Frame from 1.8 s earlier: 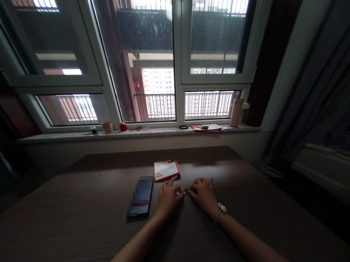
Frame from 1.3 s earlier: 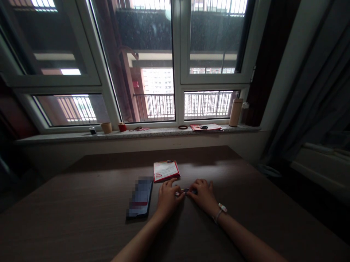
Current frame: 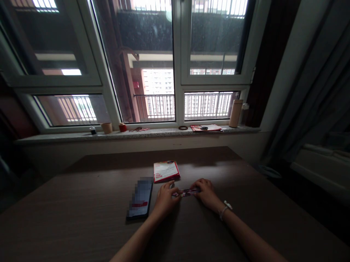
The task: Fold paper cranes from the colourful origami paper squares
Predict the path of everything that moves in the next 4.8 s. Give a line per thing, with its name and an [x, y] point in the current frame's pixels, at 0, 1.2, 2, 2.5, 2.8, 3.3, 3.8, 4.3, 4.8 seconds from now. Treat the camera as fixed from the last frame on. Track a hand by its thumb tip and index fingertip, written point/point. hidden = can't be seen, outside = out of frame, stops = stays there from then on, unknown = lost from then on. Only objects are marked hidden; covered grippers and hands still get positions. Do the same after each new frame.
folded colourful origami paper: [186, 193] [187, 192] [185, 192] [185, 182] [185, 181] [188, 185] stops
left hand: [179, 196]/[182, 193] [180, 192]/[182, 191] [178, 189]/[179, 190] [178, 187]/[181, 186] [183, 190]/[185, 183] [185, 191]/[186, 184] stops
right hand: [197, 193]/[191, 189] [192, 191]/[190, 191] [191, 188]/[193, 189] [192, 183]/[193, 184] [191, 185]/[191, 185] [189, 188]/[188, 187] [189, 185]/[189, 186] [188, 187]/[189, 187] [191, 188]/[188, 188]

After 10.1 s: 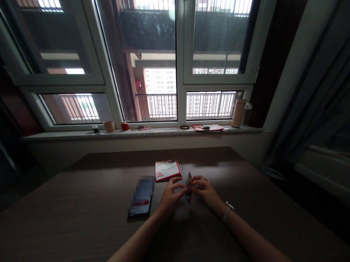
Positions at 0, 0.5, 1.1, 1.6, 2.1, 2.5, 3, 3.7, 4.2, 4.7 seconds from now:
folded colourful origami paper: [189, 187] [188, 185] [188, 186] [193, 181] [193, 181] [191, 182] [190, 181] [188, 185] stops
right hand: [190, 187]/[190, 186] [190, 187]/[190, 186] [191, 186]/[188, 186] [193, 183]/[194, 184] [195, 179]/[196, 182] [192, 182]/[195, 186] [192, 183]/[193, 186] [190, 186]/[190, 187] stops

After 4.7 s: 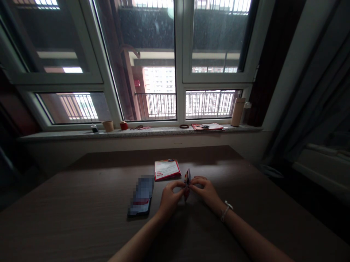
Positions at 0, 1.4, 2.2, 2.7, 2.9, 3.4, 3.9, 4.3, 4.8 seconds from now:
folded colourful origami paper: [187, 185] [186, 186] [187, 186] [186, 187] [186, 187] [187, 192] stops
left hand: [186, 189]/[186, 187] [185, 186]/[183, 183] [187, 188]/[186, 190] [185, 188]/[183, 188] [184, 189]/[183, 188] [185, 195]/[187, 190] [186, 196]/[186, 190] [184, 194]/[185, 190] [184, 193]/[185, 194]
right hand: [189, 186]/[189, 186] [189, 186]/[190, 186] [189, 186]/[190, 186] [188, 187]/[190, 187] [188, 187]/[190, 187] [191, 190]/[190, 188] [189, 192]/[188, 190] [189, 197]/[186, 188] [195, 188]/[192, 186]

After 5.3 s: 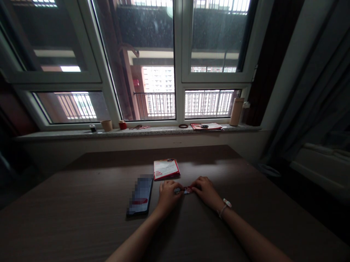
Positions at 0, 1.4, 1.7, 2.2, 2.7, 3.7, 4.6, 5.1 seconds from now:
right hand: [193, 187]/[191, 188] [190, 188]/[188, 184] [190, 192]/[185, 186] [190, 195]/[187, 186] [190, 190]/[188, 182] [191, 189]/[188, 191] [188, 187]/[186, 187] [188, 188]/[186, 187]

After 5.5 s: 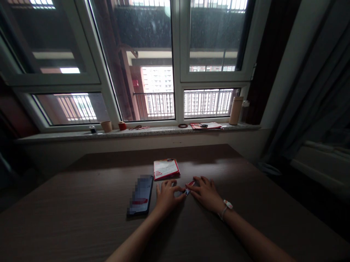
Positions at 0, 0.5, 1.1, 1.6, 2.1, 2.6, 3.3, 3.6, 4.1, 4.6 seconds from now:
left hand: [185, 196]/[184, 191] [184, 195]/[184, 191] [183, 194]/[184, 189] [182, 191]/[181, 188] [181, 192]/[182, 188] [182, 194]/[181, 190] [184, 194]/[181, 193] [184, 191]/[181, 190] stops
right hand: [191, 192]/[187, 184] [191, 190]/[190, 182] [193, 188]/[193, 180] [189, 191]/[186, 189] [189, 191]/[186, 188] [189, 191]/[186, 189] [189, 189]/[189, 191] [189, 188]/[187, 189] [188, 185]/[188, 187] [190, 184]/[189, 185]

